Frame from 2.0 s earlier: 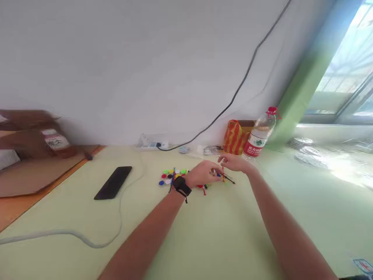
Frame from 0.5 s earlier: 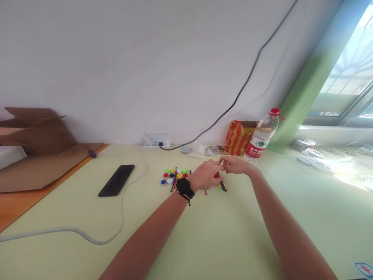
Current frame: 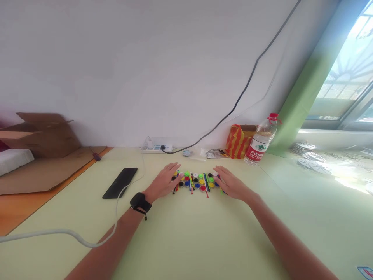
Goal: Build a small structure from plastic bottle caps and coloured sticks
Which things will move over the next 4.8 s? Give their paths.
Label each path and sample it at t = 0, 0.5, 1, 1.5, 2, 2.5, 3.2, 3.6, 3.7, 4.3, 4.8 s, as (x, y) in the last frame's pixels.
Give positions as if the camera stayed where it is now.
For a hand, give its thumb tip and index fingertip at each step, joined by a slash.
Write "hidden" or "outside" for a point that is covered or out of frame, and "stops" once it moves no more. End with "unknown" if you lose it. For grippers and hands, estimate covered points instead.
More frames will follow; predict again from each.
blue plastic cap: hidden hidden (217, 184) (217, 184) (217, 184) (217, 184) (217, 184) (217, 182) (217, 182) (195, 200) (193, 200)
left hand: (182, 176)/(183, 166) (178, 185)/(179, 171) (162, 176)/(168, 171) (155, 182)/(158, 182) (156, 173)/(160, 171) (147, 162)/(158, 160) (159, 169)/(162, 169) (170, 172)/(161, 184) (175, 176)/(167, 187) (198, 207)/(197, 203) (196, 208)/(198, 201)
right hand: (216, 178)/(213, 170) (212, 184)/(212, 170) (229, 176)/(225, 171) (233, 181)/(229, 178) (232, 183)/(227, 179) (234, 166)/(230, 166) (226, 172)/(226, 173) (217, 184)/(217, 186) (218, 180)/(219, 183) (206, 191)/(206, 193) (223, 184)/(220, 185)

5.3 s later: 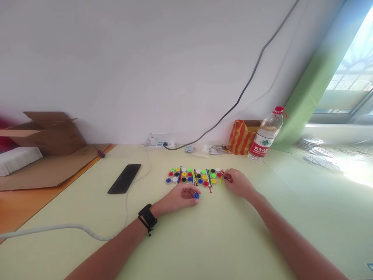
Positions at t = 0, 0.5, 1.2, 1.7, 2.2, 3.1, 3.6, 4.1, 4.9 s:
blue plastic cap: (196, 195) (197, 195) (196, 192) (196, 190) (199, 192) (199, 189) (201, 192) (247, 161) hidden
blue plastic stick: (227, 178) (226, 172) (191, 189) (192, 193) (197, 194) (199, 193) (202, 197) (246, 158) (247, 174)
left hand: (200, 203)/(202, 196) (199, 202)/(201, 196) (200, 199)/(202, 191) (200, 195)/(200, 191) (199, 194)/(200, 192) (198, 194)/(197, 188) (200, 199)/(199, 191) (202, 200)/(202, 199) (201, 199)/(201, 199)
right hand: (228, 181)/(225, 181) (230, 177)/(227, 174) (202, 192)/(199, 185) (204, 193)/(201, 188) (205, 188)/(203, 185) (201, 191)/(205, 197) (201, 193)/(208, 200) (246, 165)/(247, 170) (228, 178)/(226, 180)

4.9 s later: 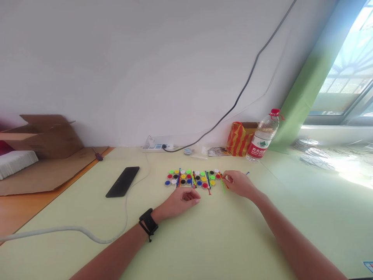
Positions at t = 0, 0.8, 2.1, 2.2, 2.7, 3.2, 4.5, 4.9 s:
yellow plastic cap: (212, 183) (212, 183) (201, 191) (198, 195) (195, 191) (196, 192) (198, 195) (196, 190)
yellow plastic stick: hidden (224, 175) (200, 189) (201, 192) (201, 186) (198, 193) (195, 199) (196, 193)
left hand: (201, 201)/(201, 201) (200, 201)/(200, 201) (201, 203)/(202, 190) (202, 206)/(204, 197) (198, 197)/(197, 189) (200, 199)/(201, 190) (198, 196)/(197, 195) (196, 191)/(195, 187)
right hand: (226, 180)/(225, 182) (226, 175)/(225, 179) (204, 194)/(203, 195) (201, 198)/(201, 200) (207, 192)/(195, 183) (204, 196)/(193, 183) (204, 191)/(201, 190) (205, 190)/(200, 185)

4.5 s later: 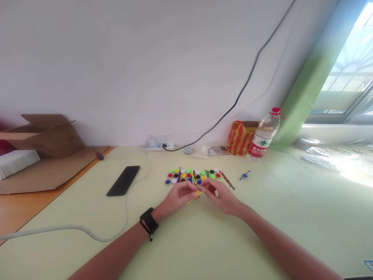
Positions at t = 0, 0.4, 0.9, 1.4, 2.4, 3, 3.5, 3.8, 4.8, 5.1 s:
yellow plastic cap: (198, 194) (196, 189) (198, 189) (200, 193) hidden hidden hidden (240, 173) stops
yellow plastic stick: (195, 198) (196, 192) (199, 195) (201, 201) (235, 172) (237, 173) (239, 173) stops
red plastic cap: (218, 176) (218, 176) (218, 176) (218, 176) (218, 176) (218, 176) (218, 176) (219, 175) (196, 193) (194, 190)
red plastic stick: (227, 180) (227, 180) (227, 180) (227, 180) (227, 180) (224, 177) (224, 172) (223, 175) (204, 198) (202, 194)
left hand: (198, 195)/(197, 194) (196, 189)/(195, 186) (197, 195)/(195, 189) (199, 202)/(198, 193) (199, 194)/(198, 194) (199, 195)/(198, 195) (199, 195)/(199, 195) (200, 195)/(199, 195) (202, 205)/(204, 196) (200, 197)/(202, 191)
right hand: (204, 190)/(201, 189) (205, 189)/(200, 184) (202, 191)/(207, 198) (200, 196)/(208, 203) (235, 172)/(237, 176) (228, 176)/(226, 178) (226, 175)/(222, 171) (222, 176)/(219, 174) (201, 198)/(196, 198) (204, 196)/(191, 187)

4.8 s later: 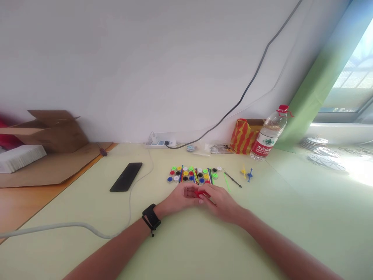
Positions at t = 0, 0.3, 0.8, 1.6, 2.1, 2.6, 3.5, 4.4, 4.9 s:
red plastic cap: (198, 192) (196, 188) (197, 189) (198, 191) (201, 188) (199, 188) (205, 188) (229, 175) (237, 171)
red plastic stick: (207, 198) (205, 193) (195, 190) (196, 192) (201, 195) (199, 189) (206, 193) (242, 175) (236, 170)
left hand: (204, 204)/(206, 194) (202, 196)/(204, 190) (203, 195)/(206, 187) (202, 196)/(202, 194) (199, 191)/(199, 185) (198, 188)/(198, 184) (201, 193)/(202, 184) (203, 195)/(203, 195) (204, 196)/(203, 196)
right hand: (203, 197)/(198, 197) (206, 194)/(193, 185) (204, 192)/(198, 188) (204, 194)/(202, 192) (209, 185)/(207, 183) (205, 195)/(217, 202) (206, 188)/(210, 194) (242, 171)/(245, 173) (240, 169)/(240, 171)

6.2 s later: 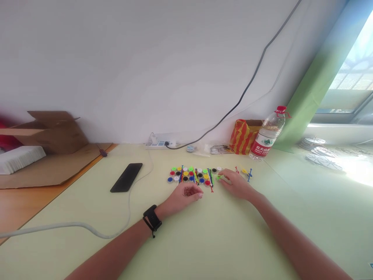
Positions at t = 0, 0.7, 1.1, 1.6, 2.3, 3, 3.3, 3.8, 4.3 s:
green plastic cap: (218, 178) (200, 191) (199, 188) (199, 188) (198, 189) (199, 185) (200, 185) (200, 187) hidden
green plastic stick: (222, 178) (202, 188) (201, 182) (197, 186) (194, 190) (199, 189) (200, 184) (200, 185) hidden
left hand: (204, 197)/(203, 197) (205, 200)/(206, 189) (202, 195)/(203, 186) (202, 192)/(204, 187) (201, 193)/(201, 191) (198, 188)/(197, 184) (199, 191)/(196, 186) (201, 195)/(196, 189) (200, 191)/(200, 186)
right hand: (221, 180)/(218, 179) (204, 193)/(199, 190) (208, 187)/(201, 180) (207, 190)/(202, 185) (205, 189)/(202, 188) (207, 189)/(202, 184) (205, 186)/(210, 194) (203, 192)/(205, 195) (229, 170)/(231, 174)

